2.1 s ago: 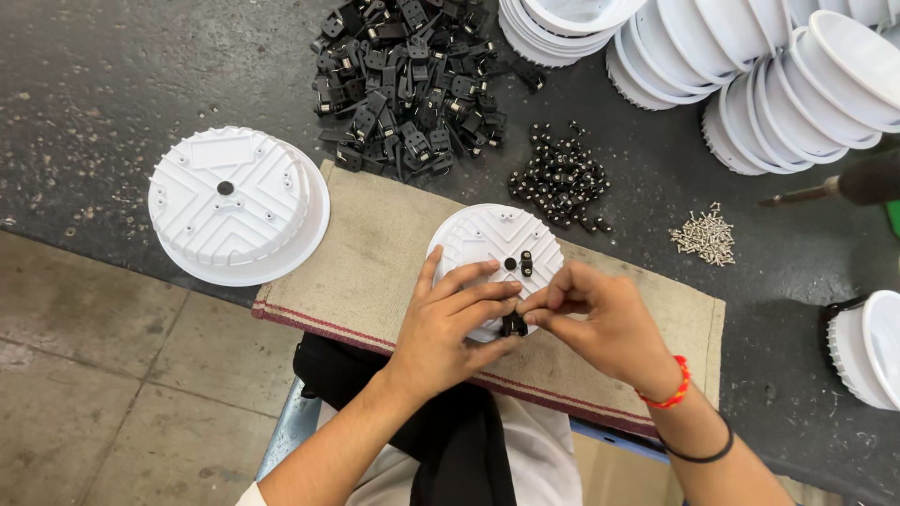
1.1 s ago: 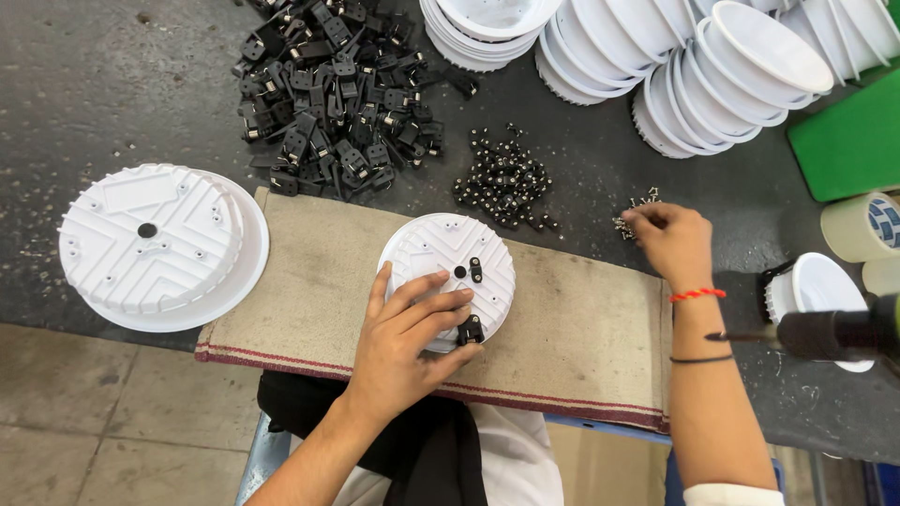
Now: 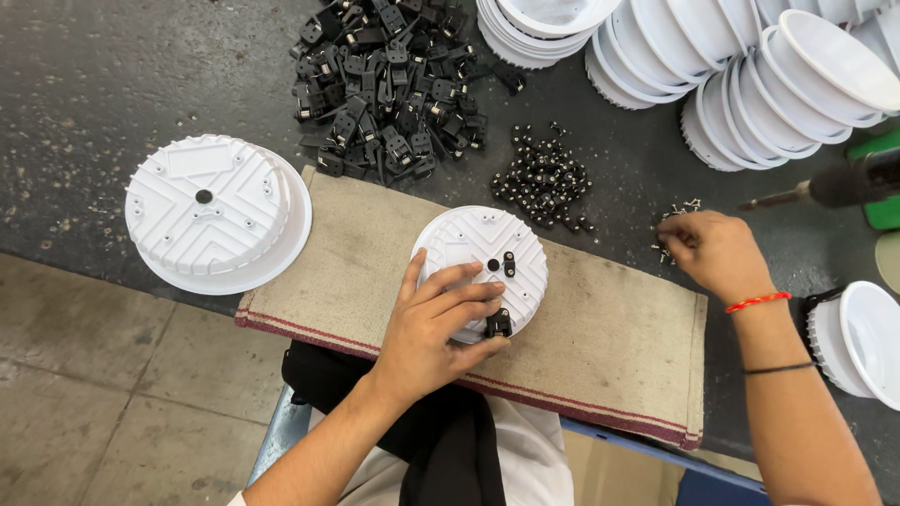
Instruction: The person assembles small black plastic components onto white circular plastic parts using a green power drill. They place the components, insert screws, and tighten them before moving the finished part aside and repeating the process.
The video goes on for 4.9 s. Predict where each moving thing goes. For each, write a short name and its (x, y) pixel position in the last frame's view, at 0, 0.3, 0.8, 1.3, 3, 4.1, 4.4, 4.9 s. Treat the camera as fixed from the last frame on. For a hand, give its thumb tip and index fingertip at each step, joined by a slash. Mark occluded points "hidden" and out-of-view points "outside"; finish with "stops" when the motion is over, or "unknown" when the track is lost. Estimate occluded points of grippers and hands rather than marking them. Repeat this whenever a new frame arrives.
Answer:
green power drill: (865, 180) (865, 180) (865, 180) (865, 180) hidden (734, 255) stops
right hand: (666, 238)/(662, 228) (558, 312)/(565, 301) (514, 334)/(530, 333) (514, 330)/(524, 330) unknown

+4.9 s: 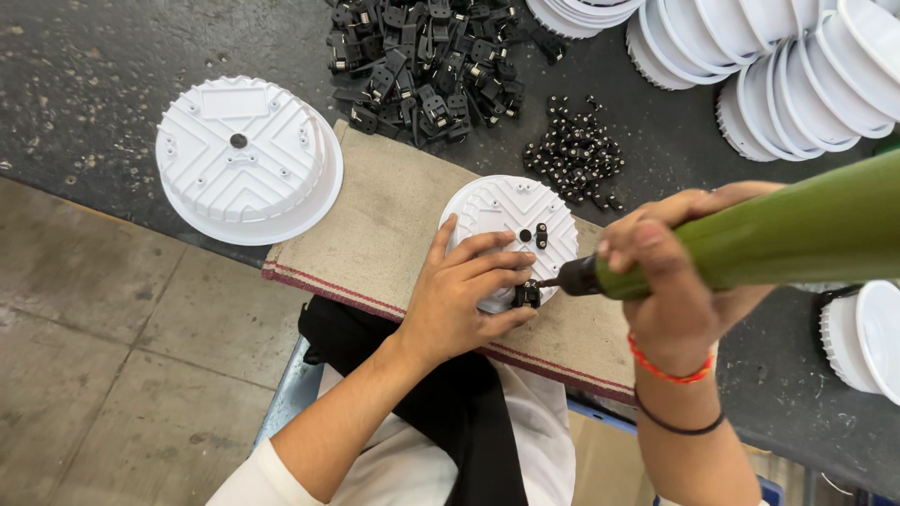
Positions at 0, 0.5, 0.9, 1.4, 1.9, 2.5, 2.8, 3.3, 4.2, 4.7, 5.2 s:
green power drill: (752, 240) (756, 247) (744, 245) (755, 252) (753, 259) (773, 264) (761, 261) (752, 262) (746, 259) (739, 264) (740, 248)
left hand: (529, 317)/(525, 283) (531, 315)/(527, 282) (530, 316)/(527, 283) (533, 315)/(528, 280) (535, 317)/(530, 280) (544, 328)/(531, 253) (541, 320)/(504, 216) (532, 323)/(505, 217) (534, 323)/(506, 219) (536, 322)/(509, 223) (546, 318)/(506, 218)
right hand: (657, 222)/(716, 207) (670, 221)/(724, 210) (636, 229)/(699, 206) (675, 223)/(738, 206) (680, 228)/(740, 215) (724, 225)/(780, 217) (710, 225)/(764, 215) (680, 222)/(744, 210) (677, 230)/(731, 215) (662, 234)/(719, 217) (674, 223)/(731, 207)

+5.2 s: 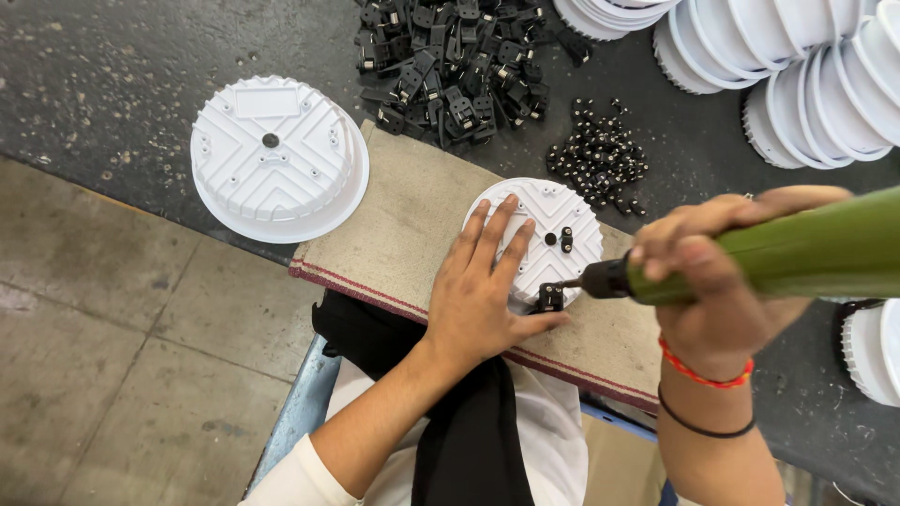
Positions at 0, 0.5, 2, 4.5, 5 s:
white round plastic housing: (534, 243) (534, 248) (539, 246) (479, 249) (494, 255)
green power drill: (766, 257) (839, 307) (804, 259) outside outside
black plastic spring clip: (550, 297) (537, 296) (543, 295) (450, 200) (464, 204)
left hand: (563, 320)/(526, 220) (545, 312)/(537, 238) (557, 309)/(541, 238) unknown
right hand: (702, 231)/(762, 217) (788, 265)/(846, 251) (729, 231)/(783, 213) (468, 312)/(528, 243) (574, 241)/(580, 208)

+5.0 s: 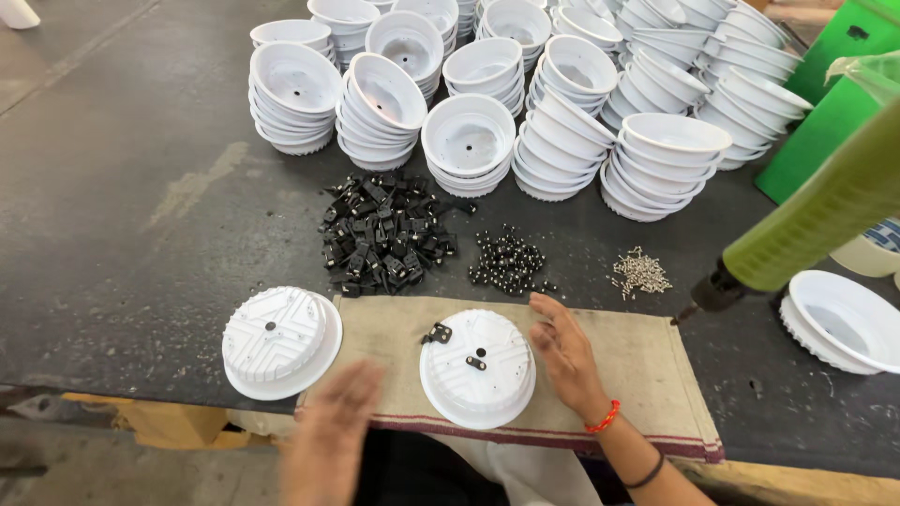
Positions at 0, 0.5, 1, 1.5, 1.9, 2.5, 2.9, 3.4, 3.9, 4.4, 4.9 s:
white round plastic housing: (477, 367) (487, 381) (486, 369) (480, 365) (481, 359) (484, 359) (461, 351) (461, 351) (461, 351) (465, 354) (477, 355)
black plastic spring clip: (437, 333) (452, 348) (451, 334) (449, 321) (449, 319) (449, 319) (445, 304) (445, 304) (445, 304) (447, 309) (469, 307)
black plastic spring clip: hidden hidden hidden hidden (461, 365) (540, 367) (524, 432) outside (485, 392) (489, 399) (489, 416)
left hand: (355, 400)/(341, 369) (484, 372)/(446, 334) (484, 347)/(479, 320) (408, 288)/(401, 256) (468, 378)/(463, 340) (520, 416)/(452, 330) (481, 418)/(473, 372) outside (489, 408)/(469, 394) (499, 414)/(461, 337) (504, 433)/(485, 359)
right hand: (532, 331)/(531, 304) (520, 370)/(516, 336) (500, 372)/(500, 345) (496, 362)/(497, 340) (531, 385)/(533, 347) (557, 381)/(544, 372) (544, 434)/(538, 435) outside (495, 435)/(511, 424) (489, 444)/(511, 437) (486, 462)/(512, 468)

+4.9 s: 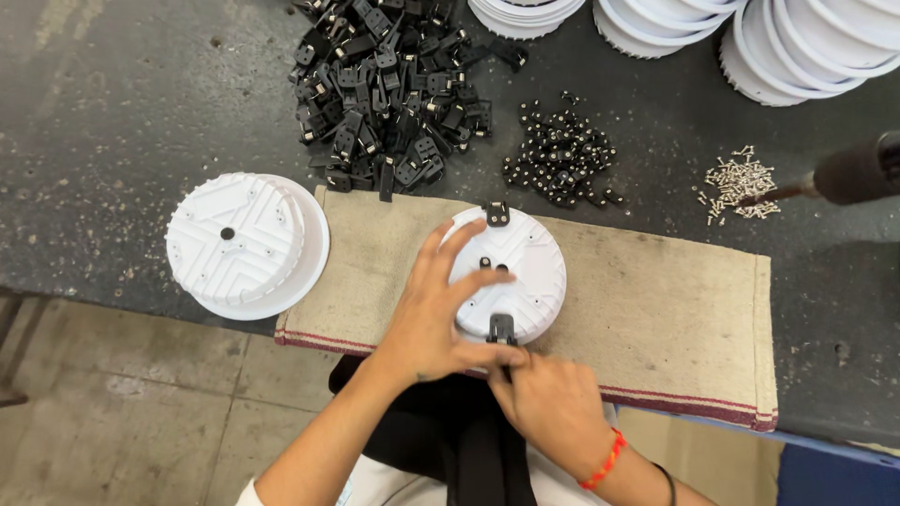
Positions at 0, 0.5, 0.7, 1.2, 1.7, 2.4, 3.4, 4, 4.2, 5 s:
black plastic spring clip: (502, 330) (516, 341) (517, 339) (516, 329) (514, 329) (521, 331) (529, 331) (526, 332) (527, 329) (519, 326)
left hand: (519, 358)/(507, 275) (533, 364)/(516, 307) (526, 363)/(516, 307) (521, 355)/(512, 298) (520, 353)/(503, 297) (525, 356)/(508, 300) (531, 350)/(516, 297) (525, 348)/(515, 298) (521, 349)/(514, 298) (507, 348)/(507, 300)
right hand: (492, 370)/(519, 377) (507, 392)/(537, 392) (501, 402)/(532, 404) (648, 227)/(646, 218) (738, 205)/(736, 192) (724, 197)/(725, 188) (548, 331)/(536, 316) (546, 325)/(538, 312) (550, 322)/(544, 308) (503, 346)/(531, 326)

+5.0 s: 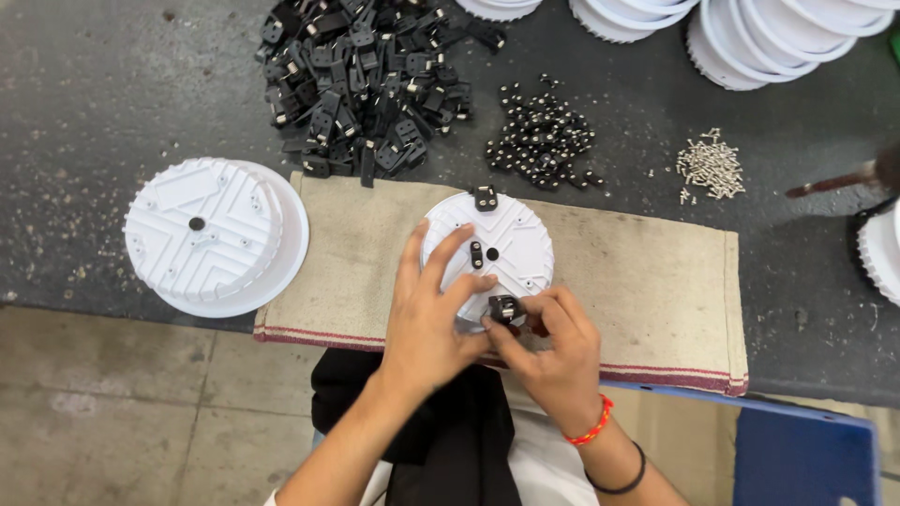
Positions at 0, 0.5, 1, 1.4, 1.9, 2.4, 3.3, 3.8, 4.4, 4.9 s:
black plastic spring clip: (505, 311) (487, 452) (495, 306) (484, 307) (487, 329) (491, 327) (498, 317) (507, 318) stops
left hand: (493, 333)/(493, 285) (480, 467)/(480, 444) (485, 317)/(472, 297) (492, 326)/(478, 292) (504, 346)/(486, 303) (503, 345)/(481, 315) (514, 339)/(489, 308) (517, 335)/(497, 303) stops
right hand: (489, 332)/(516, 311) (498, 476)/(505, 437) (481, 335)/(498, 339) (469, 348)/(492, 354) (475, 370)/(498, 366) (509, 384)/(526, 382) (687, 202)/(687, 194) (527, 314)/(521, 299) (580, 300)/(555, 274) (666, 175)/(665, 166)

